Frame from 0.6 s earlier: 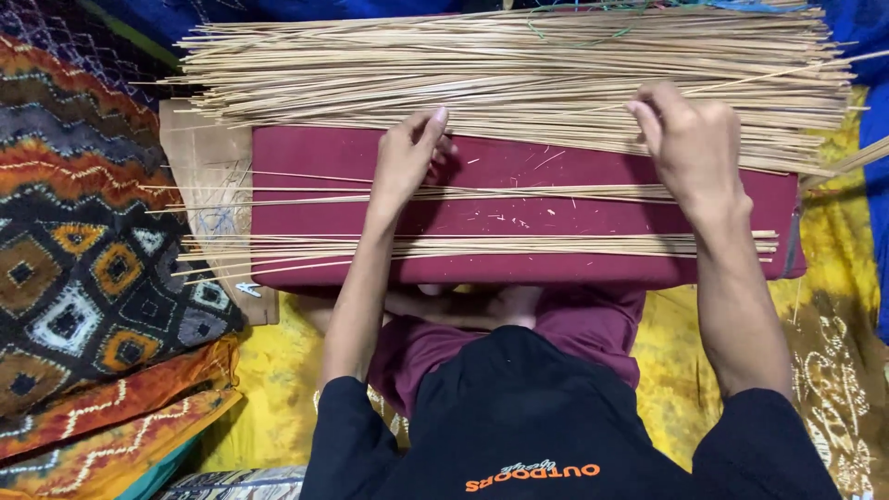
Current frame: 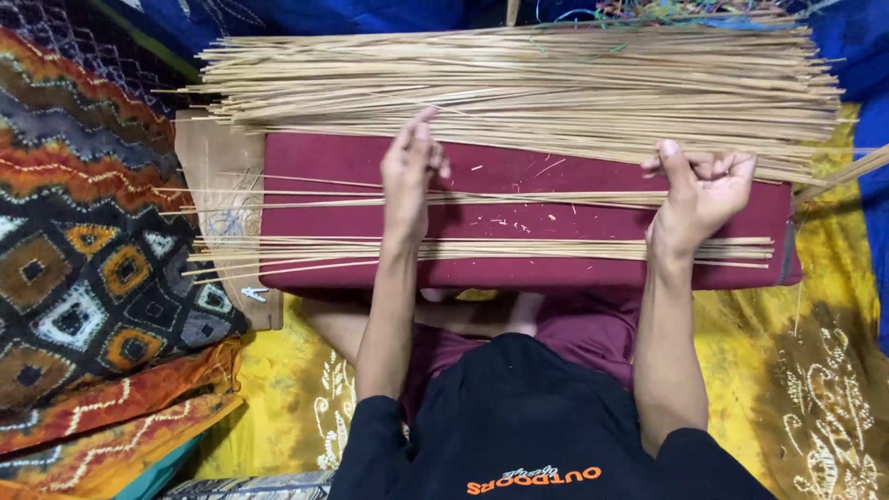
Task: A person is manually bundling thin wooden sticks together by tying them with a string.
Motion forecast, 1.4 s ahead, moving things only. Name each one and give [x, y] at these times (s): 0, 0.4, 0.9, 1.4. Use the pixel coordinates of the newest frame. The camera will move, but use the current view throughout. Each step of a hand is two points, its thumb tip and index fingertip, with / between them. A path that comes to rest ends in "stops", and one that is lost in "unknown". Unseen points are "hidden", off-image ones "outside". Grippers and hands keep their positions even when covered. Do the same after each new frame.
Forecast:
single thin wooden stick: [590, 135] [581, 171] [689, 191] [681, 213]
left hand: [424, 130]/[438, 109] [447, 152]/[473, 155] [437, 178]/[471, 179] [422, 193]/[433, 181]
right hand: [671, 143]/[717, 169] [627, 159]/[618, 168] [633, 167]/[610, 184] [593, 193]/[569, 202]

